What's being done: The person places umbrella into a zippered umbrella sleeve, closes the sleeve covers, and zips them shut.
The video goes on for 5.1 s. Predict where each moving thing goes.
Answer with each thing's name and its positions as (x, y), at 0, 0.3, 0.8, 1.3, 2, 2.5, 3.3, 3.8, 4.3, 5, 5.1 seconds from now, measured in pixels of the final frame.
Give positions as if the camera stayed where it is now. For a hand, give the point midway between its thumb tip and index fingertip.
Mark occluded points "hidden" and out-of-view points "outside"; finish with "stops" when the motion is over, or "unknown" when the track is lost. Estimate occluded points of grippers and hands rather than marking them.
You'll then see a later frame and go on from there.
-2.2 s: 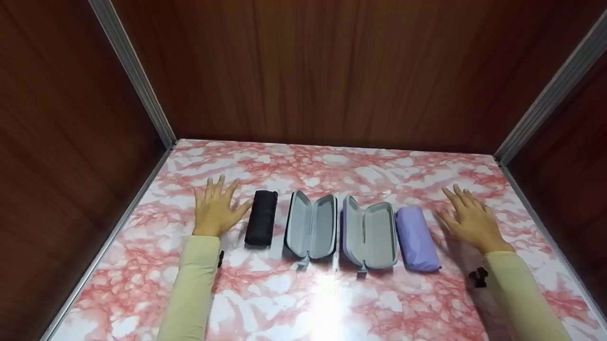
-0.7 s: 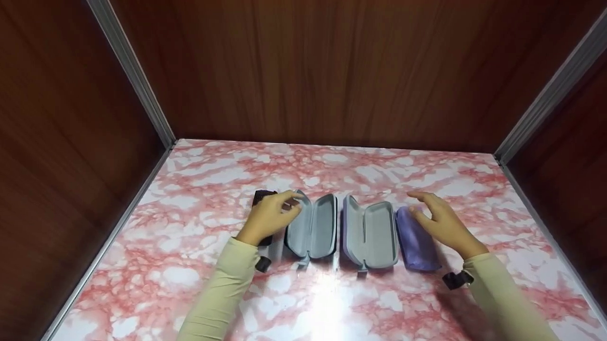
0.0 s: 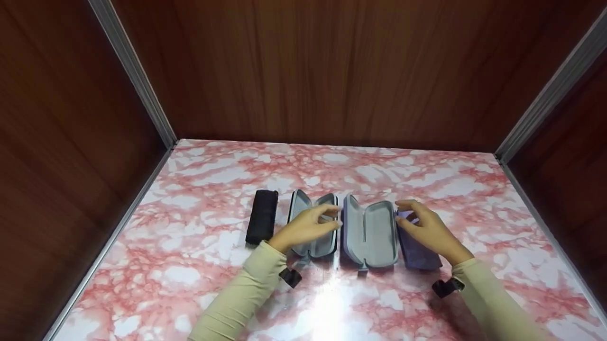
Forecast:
left hand: (346, 213) (351, 213) (357, 217) (361, 220) stops
right hand: (399, 207) (396, 213) (396, 216) (397, 220) (396, 221) (396, 222) (416, 214) (424, 222) (421, 222) stops

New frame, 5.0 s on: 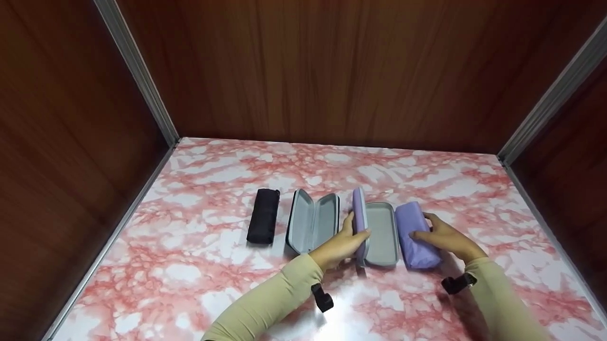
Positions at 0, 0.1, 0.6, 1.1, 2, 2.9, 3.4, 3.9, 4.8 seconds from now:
folded purple umbrella: (416, 235) (417, 235) (419, 227) (412, 224) (386, 230) (384, 231) (384, 231) (384, 233) (387, 235)
right hand: (420, 220) (422, 219) (426, 210) (419, 208) (394, 214) (393, 215) (392, 220) (394, 221) (395, 229)

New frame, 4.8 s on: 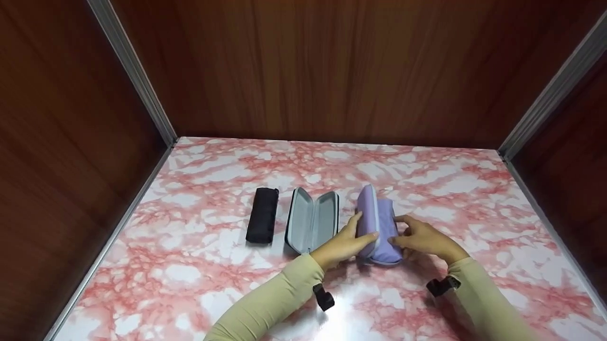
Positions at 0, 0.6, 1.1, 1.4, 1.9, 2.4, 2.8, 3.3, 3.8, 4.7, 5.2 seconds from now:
purple zippered umbrella case: (373, 225) (380, 227) (381, 230) (380, 231) (380, 231) (380, 232) (380, 232) (383, 226) (385, 212) stops
left hand: (373, 218) (382, 230) (385, 233) (386, 235) (387, 236) (386, 235) (383, 233) (382, 225) (384, 216) (378, 212) (373, 208)
right hand: (395, 226) (395, 226) (398, 226) (399, 227) (400, 218) (396, 224) (393, 227) (397, 220) (400, 207) (399, 203) (401, 202)

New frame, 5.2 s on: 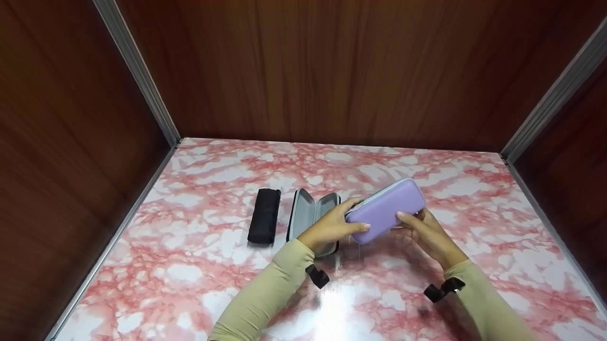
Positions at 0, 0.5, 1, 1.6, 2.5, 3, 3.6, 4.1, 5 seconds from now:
purple zippered umbrella case: (385, 210) (379, 212) (380, 213) (378, 208) (373, 206) (371, 204) (368, 202) stops
left hand: (375, 209) (366, 208) (368, 207) (364, 206) (358, 198) (359, 199) (359, 195) stops
right hand: (403, 204) (402, 206) (402, 214) (399, 208) (392, 207) (384, 205) (360, 202) stops

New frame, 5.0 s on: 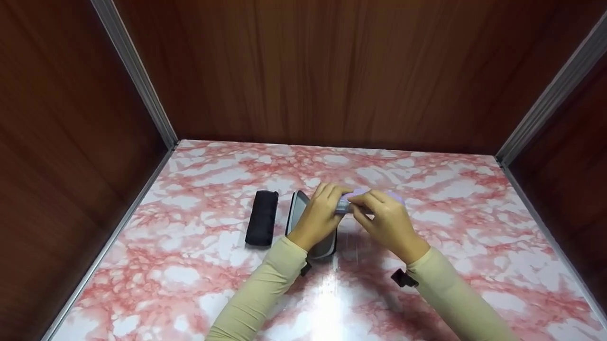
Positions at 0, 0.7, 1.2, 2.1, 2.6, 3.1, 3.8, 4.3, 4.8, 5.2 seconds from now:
purple zippered umbrella case: (365, 201) (362, 198) (359, 197) (357, 196) (357, 195) (356, 196) (354, 196) (353, 193) stops
left hand: (353, 195) (350, 193) (347, 192) (341, 191) stops
right hand: (357, 201) (369, 204) (370, 203) (383, 201) (391, 200) (392, 200) (395, 199) (396, 198) (399, 198) (400, 196)

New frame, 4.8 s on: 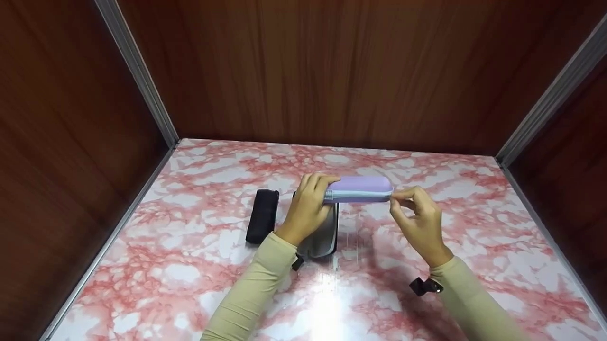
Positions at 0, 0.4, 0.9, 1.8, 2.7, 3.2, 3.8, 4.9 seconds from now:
purple zippered umbrella case: (355, 189) (355, 189) (355, 189) (356, 188) (355, 191) (363, 198) stops
left hand: (339, 187) (339, 187) (339, 187) (340, 187) (343, 189) (350, 195) (357, 193) (362, 191)
right hand: (400, 197) (401, 196) (398, 196) (404, 192) (389, 191) (381, 198) (379, 199) (372, 197)

